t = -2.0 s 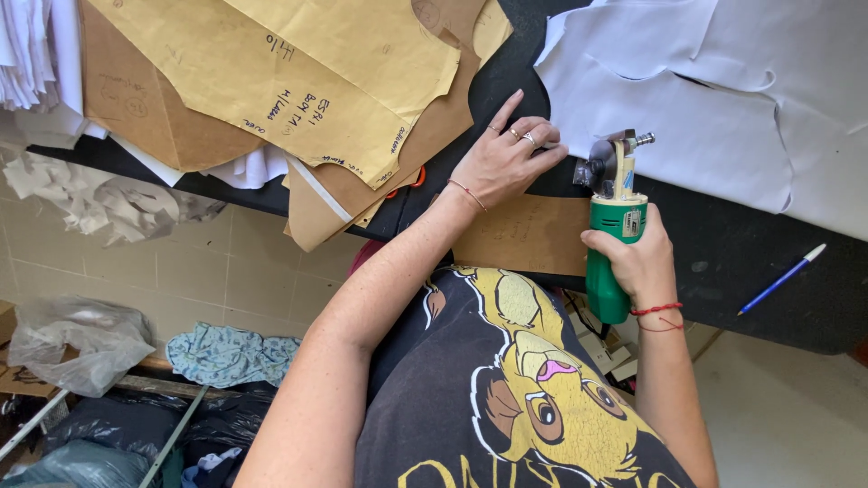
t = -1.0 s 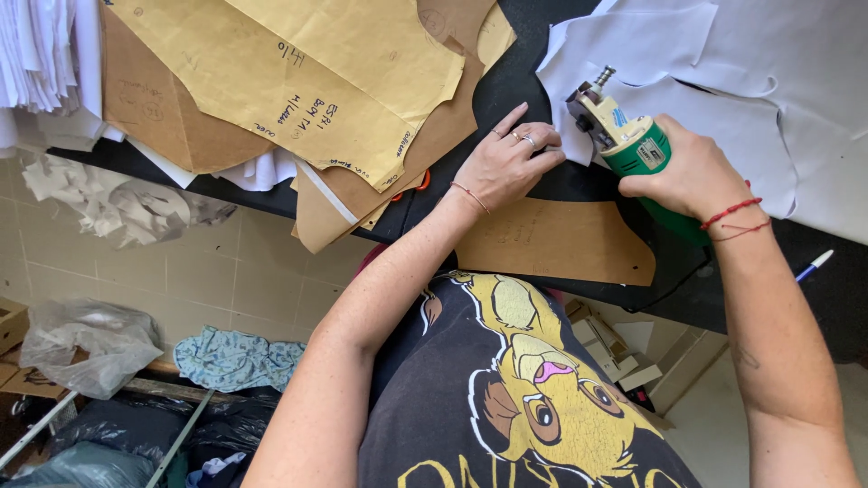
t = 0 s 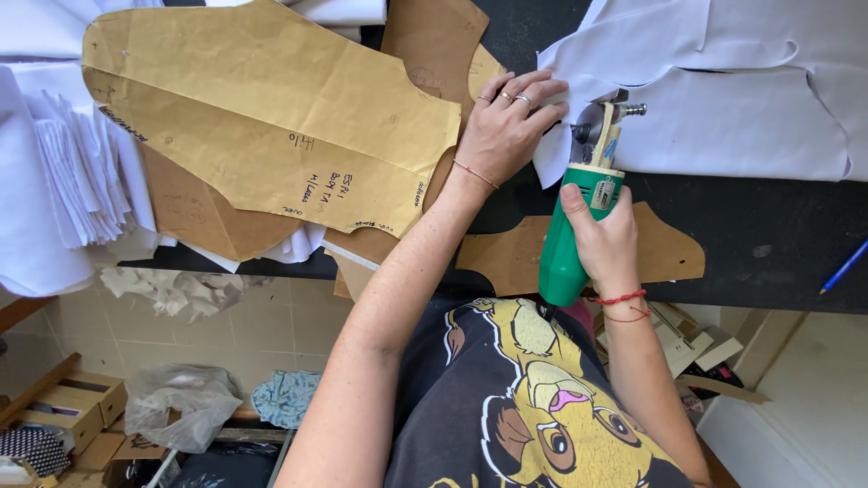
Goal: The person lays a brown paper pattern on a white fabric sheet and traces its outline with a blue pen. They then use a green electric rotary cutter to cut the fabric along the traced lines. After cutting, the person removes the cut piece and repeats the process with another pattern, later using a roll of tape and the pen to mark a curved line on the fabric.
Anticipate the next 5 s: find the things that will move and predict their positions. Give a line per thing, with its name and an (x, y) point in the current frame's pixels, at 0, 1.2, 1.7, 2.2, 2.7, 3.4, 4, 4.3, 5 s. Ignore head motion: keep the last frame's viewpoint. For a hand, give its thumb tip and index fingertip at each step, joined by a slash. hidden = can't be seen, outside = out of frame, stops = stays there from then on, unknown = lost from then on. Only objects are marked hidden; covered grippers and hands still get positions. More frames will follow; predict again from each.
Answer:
green electric rotary cutter: (587, 197) (767, 289) outside outside (675, 206) (573, 203) (709, 249) (833, 308) outside
white fabric scrap: (610, 52) (624, 47) (629, 43) (579, 149) (539, 211) (294, 350) hidden hidden hidden
left hand: (554, 102)/(561, 112) (582, 84)/(593, 40) (613, 59)/(583, 67) (552, 211)/(553, 205) (488, 292)/(504, 311) (231, 397)/(224, 412) (203, 312)/(194, 308) (495, 257)/(491, 251) (513, 236)/(487, 215)
right hand: (569, 189)/(592, 193) (734, 292)/(773, 284) (844, 223)/(838, 214) (850, 202)/(853, 187) (645, 224)/(671, 185) (554, 209)/(569, 181) (671, 261)/(722, 246) (791, 303)/(860, 309) outside

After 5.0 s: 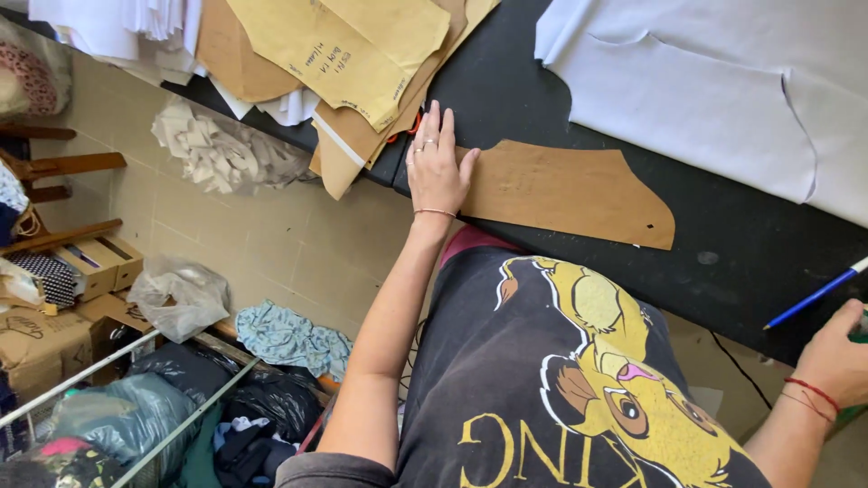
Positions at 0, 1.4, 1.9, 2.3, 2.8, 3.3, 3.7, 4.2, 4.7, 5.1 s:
green electric rotary cutter: (860, 325) hidden hidden hidden outside stops
blue pen with white cap: (818, 294) hidden hidden hidden (792, 272) (795, 226) (792, 227) (795, 270) (790, 253) (787, 253)
roll of masking tape: hidden hidden (306, 19) (311, 17) (586, 192) (608, 219) (609, 223) (615, 225) (611, 229) (609, 229)
large yellow paper pattern: (353, 47) (353, 47) (199, 10) outside outside stops
left hand: (471, 149)/(448, 111) (291, 87)/(286, 90) (180, 4)/outside (339, 50)/(325, 20) (571, 186)/(553, 195) (598, 230)/(582, 235) (598, 233)/(584, 239) (604, 234)/(584, 240) (607, 242)/(586, 243) (608, 241)/(585, 244)

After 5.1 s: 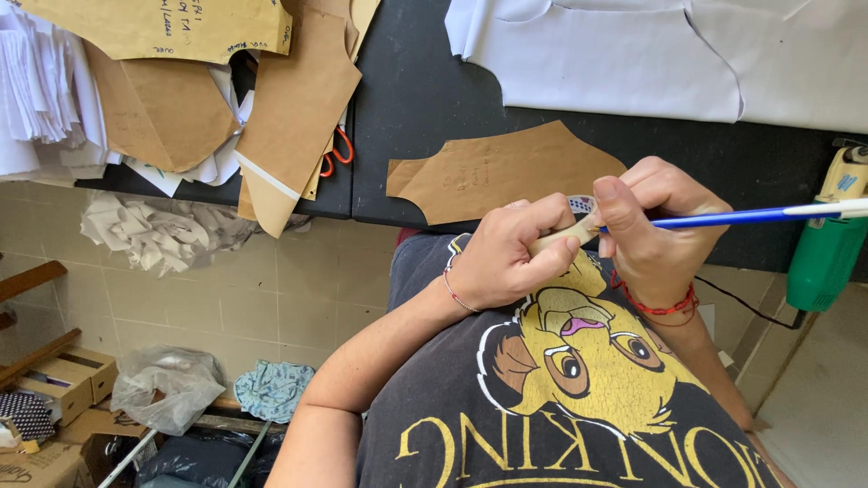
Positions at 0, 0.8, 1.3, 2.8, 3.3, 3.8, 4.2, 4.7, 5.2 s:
blue pen with white cap: (739, 217) (759, 221) (758, 218) (655, 180) (723, 207) (719, 217) (724, 216) (725, 214) (738, 240)
roll of masking tape: (570, 224) (578, 221) (579, 221) (533, 193) (558, 219) (555, 221) (557, 221) (559, 221) (570, 221)
left hand: (572, 240)/(551, 247) (581, 237)/(557, 248) (584, 238)/(555, 248) (534, 203)/(522, 221) (554, 234)/(535, 243) (555, 236)/(534, 242) (558, 235)/(536, 244) (560, 235)/(538, 244) (570, 239)/(547, 249)
right hand: (602, 175)/(608, 223) (639, 179)/(637, 219) (632, 169)/(637, 219) (590, 179)/(596, 171) (586, 176)/(593, 219) (582, 175)/(593, 222) (590, 172)/(606, 223) (592, 171)/(609, 226) (620, 199)/(628, 233)

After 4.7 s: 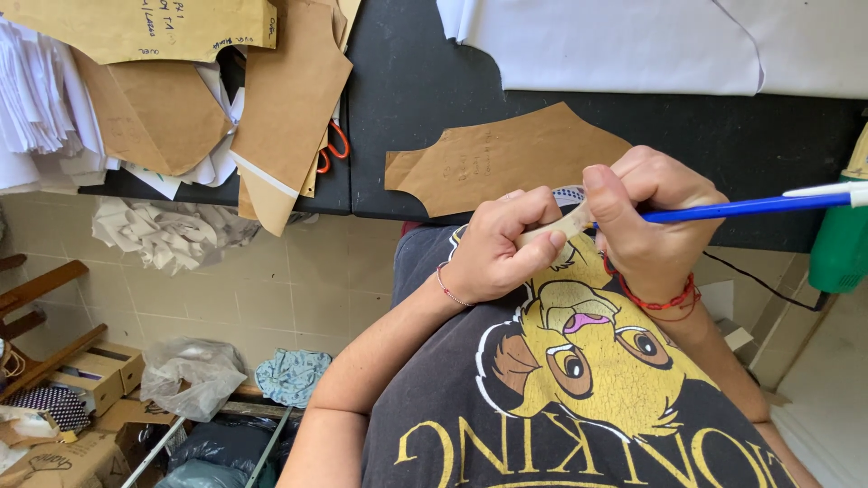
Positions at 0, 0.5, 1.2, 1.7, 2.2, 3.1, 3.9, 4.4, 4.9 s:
blue pen with white cap: (739, 207) (753, 238) (746, 230) (635, 162) (632, 157) (746, 209) (654, 176) (675, 169) (707, 162)
roll of masking tape: (560, 216) (572, 216) (569, 217) (466, 136) (464, 137) (574, 237) (578, 236) (573, 233) (561, 168)
left hand: (560, 232)/(538, 242) (570, 237)/(548, 246) (570, 239)/(547, 246) (495, 156)/(482, 155) (492, 156)/(479, 156) (562, 252)/(547, 260) (567, 257)/(556, 262) (565, 247)/(556, 253) (592, 202)/(585, 176)
right hand: (593, 163)/(612, 222) (622, 196)/(632, 231) (620, 171)/(625, 225) (578, 157)/(582, 150) (581, 153)/(582, 151) (651, 173)/(664, 214) (618, 160)/(619, 158) (634, 160)/(633, 155) (621, 179)/(625, 174)

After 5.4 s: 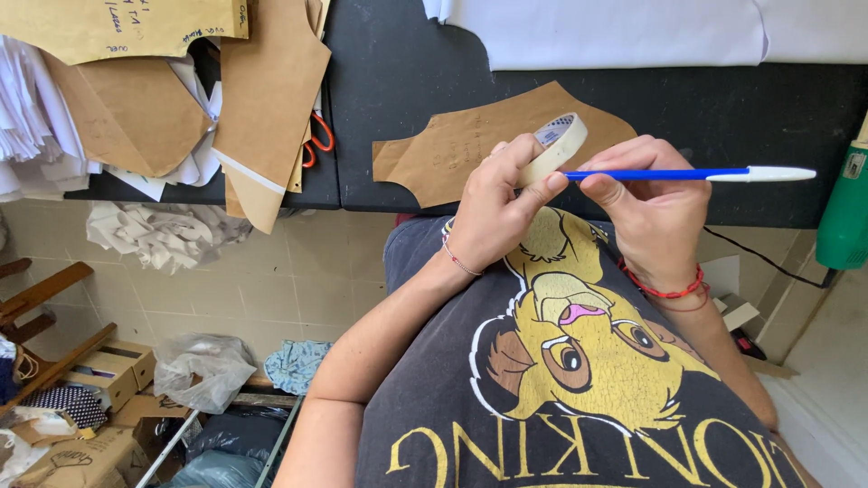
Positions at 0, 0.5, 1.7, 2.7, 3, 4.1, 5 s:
blue pen with white cap: (685, 175) (745, 160) (690, 172) (684, 262) (690, 245) (737, 270) outside
roll of masking tape: (552, 149) (526, 150) (547, 162) (549, 161) (527, 158) hidden (433, 53)
small piece of masking tape: hidden hidden hidden hidden (570, 174) (588, 186) (513, 18)
left hand: (564, 175)/(539, 181) (543, 177)/(539, 167) (560, 186)/(545, 188) (550, 187)/(535, 208) (558, 175)/(565, 148) (491, 132)/(489, 134) (483, 53)/(497, 38)
right hand: (583, 170)/(598, 171) (658, 162)/(676, 153) (584, 179)/(598, 175) (577, 165)/(584, 166) (589, 160)/(588, 174) (612, 167)/(612, 182) (519, 6)/(524, 9)

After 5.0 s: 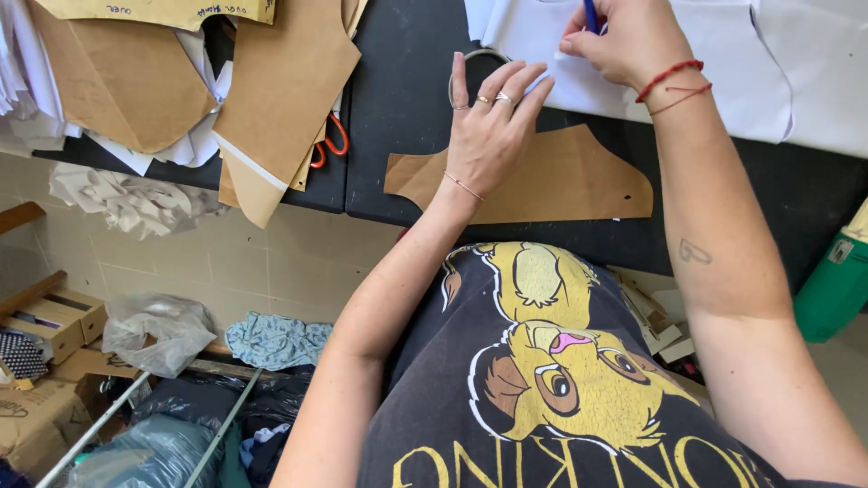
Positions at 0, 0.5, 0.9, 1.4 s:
blue pen with white cap: (591, 14) outside outside (650, 8)
small piece of masking tape: (562, 56) (563, 32) hidden hidden
left hand: (531, 92)/(549, 80) (548, 59)/(560, 32) (546, 77)/(566, 33) (545, 75)/(562, 44)
right hand: (568, 42)/(573, 46) outside outside/(591, 18) outside/(569, 25)

